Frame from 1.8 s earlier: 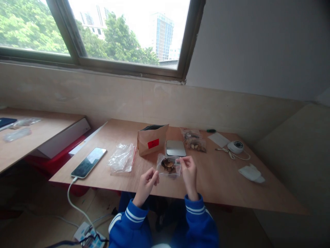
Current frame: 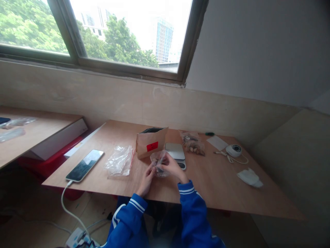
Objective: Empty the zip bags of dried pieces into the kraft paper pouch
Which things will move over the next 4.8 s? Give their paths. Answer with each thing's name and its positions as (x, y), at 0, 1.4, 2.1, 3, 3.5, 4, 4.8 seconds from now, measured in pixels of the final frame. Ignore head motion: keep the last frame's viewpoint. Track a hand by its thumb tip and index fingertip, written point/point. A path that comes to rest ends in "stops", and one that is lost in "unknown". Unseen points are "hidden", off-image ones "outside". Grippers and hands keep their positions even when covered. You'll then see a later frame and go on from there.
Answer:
brown dried slice: hidden (168, 151) (155, 124) (130, 181) (144, 151) (155, 126) (154, 127)
right hand: (158, 166)/(159, 158) (170, 151)/(170, 147) (155, 126)/(155, 124) (136, 171)/(128, 171) unknown

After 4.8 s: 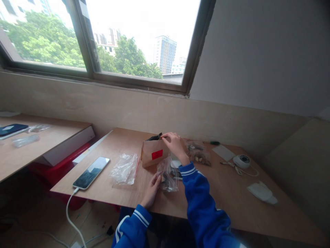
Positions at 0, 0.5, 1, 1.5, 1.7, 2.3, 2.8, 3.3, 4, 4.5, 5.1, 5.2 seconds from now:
right hand: (164, 138)/(161, 138) (176, 147)/(170, 145) (166, 172)/(162, 169) (167, 170)/(164, 164) (169, 168)/(166, 165) (163, 137)/(157, 136) (173, 166)/(169, 165) (165, 175)/(163, 170) (167, 141)/(167, 136) (159, 142)/(159, 134) (171, 146)/(166, 142) (174, 156)/(169, 154)

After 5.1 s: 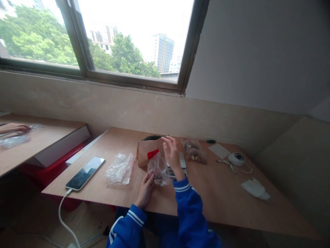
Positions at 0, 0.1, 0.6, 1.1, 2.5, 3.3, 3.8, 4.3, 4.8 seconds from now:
clear zip bag: (159, 170) (158, 170) (163, 174) (164, 177) (163, 178) (162, 176) (163, 178) (141, 176) (129, 181)
left hand: (154, 176)/(155, 169) (153, 175)/(154, 169) (156, 180)/(154, 169) (155, 177)/(156, 175) (153, 176)/(153, 175) (151, 176)/(151, 174) (152, 176)/(151, 175) (129, 179)/(128, 176) (116, 189)/(113, 186)
right hand: (166, 145)/(161, 141) (169, 155)/(164, 153) (161, 179)/(158, 174) (166, 175)/(167, 175) (170, 145)/(167, 143) (179, 164)/(176, 163) (156, 179)/(157, 176) (175, 162)/(174, 161) (161, 148)/(159, 144)

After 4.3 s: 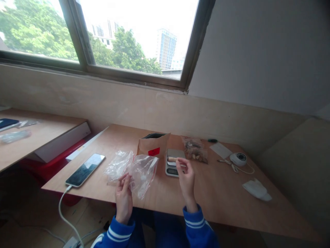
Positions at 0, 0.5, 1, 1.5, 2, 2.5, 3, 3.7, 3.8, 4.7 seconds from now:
clear zip bag: (141, 174) (129, 179) (144, 178) (143, 189) (129, 178) (125, 166) (121, 168) stops
clear zip bag: (196, 153) (196, 153) (196, 153) (196, 153) (196, 153) (196, 152) (197, 156) (163, 191) (164, 189) (151, 186)
left hand: (129, 177)/(128, 174) (115, 187)/(113, 184) (129, 187)/(133, 183) (130, 174)/(130, 176) (130, 179)/(128, 174) (123, 165)/(121, 158) (144, 181)/(146, 176) (152, 185)/(154, 182) (153, 185)/(154, 186) (154, 184)/(152, 187)
right hand: (176, 161)/(176, 160) (163, 146)/(161, 142) (150, 176)/(148, 170) (151, 189)/(150, 185) (174, 171)/(171, 167) (193, 157)/(196, 153) (200, 160)/(201, 160) (168, 180)/(164, 178) (168, 178)/(163, 175) (154, 184)/(152, 186)

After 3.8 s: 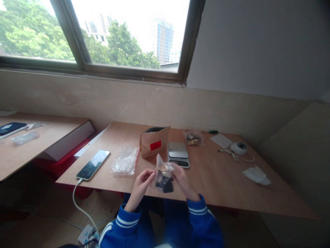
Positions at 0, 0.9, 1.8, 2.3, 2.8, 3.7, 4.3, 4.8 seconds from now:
clear zip bag: (164, 176) (153, 174) (154, 172) (170, 166) (162, 166) (155, 166) (156, 164) (160, 163)
dark dried slice: hidden hidden hidden hidden (165, 169) (165, 166) (165, 164) (164, 133)
left hand: (155, 173)/(156, 174) (156, 172)/(154, 176) (158, 173)/(158, 176) (159, 175)/(160, 180) (163, 178)/(161, 167) (160, 173)/(157, 169) (159, 172)/(158, 165) (158, 171)/(158, 165)
right hand: (169, 166)/(164, 165) (156, 173)/(155, 176) (160, 171)/(159, 174) (182, 158)/(181, 160) (173, 157)/(172, 156) (162, 170)/(162, 164) (163, 166)/(164, 161) (165, 135)/(167, 130)

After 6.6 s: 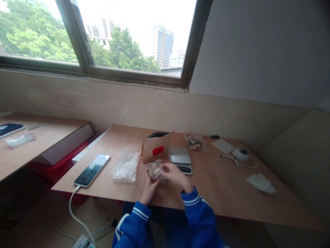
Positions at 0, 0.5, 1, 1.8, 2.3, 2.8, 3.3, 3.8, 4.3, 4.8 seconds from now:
clear zip bag: (156, 170) (156, 171) (159, 172) (163, 171) (163, 171) (163, 170) (166, 169) (165, 177) (163, 178) (166, 176)
cream dried chunk: (157, 172) (154, 171) (157, 171) (167, 158) (158, 135) hidden hidden hidden hidden hidden
left hand: (159, 177)/(147, 165) (159, 178)/(149, 165) (160, 178)/(153, 164) (159, 175)/(154, 165) (159, 175)/(154, 165) (159, 176)/(154, 166) (163, 179)/(160, 169) (160, 176)/(159, 173) (157, 174)/(156, 173) (160, 177)/(156, 168)
right hand: (160, 171)/(157, 171) (155, 170)/(154, 166) (155, 171)/(157, 165) (167, 158)/(166, 151) (160, 137)/(157, 132) (173, 140)/(167, 138) unknown

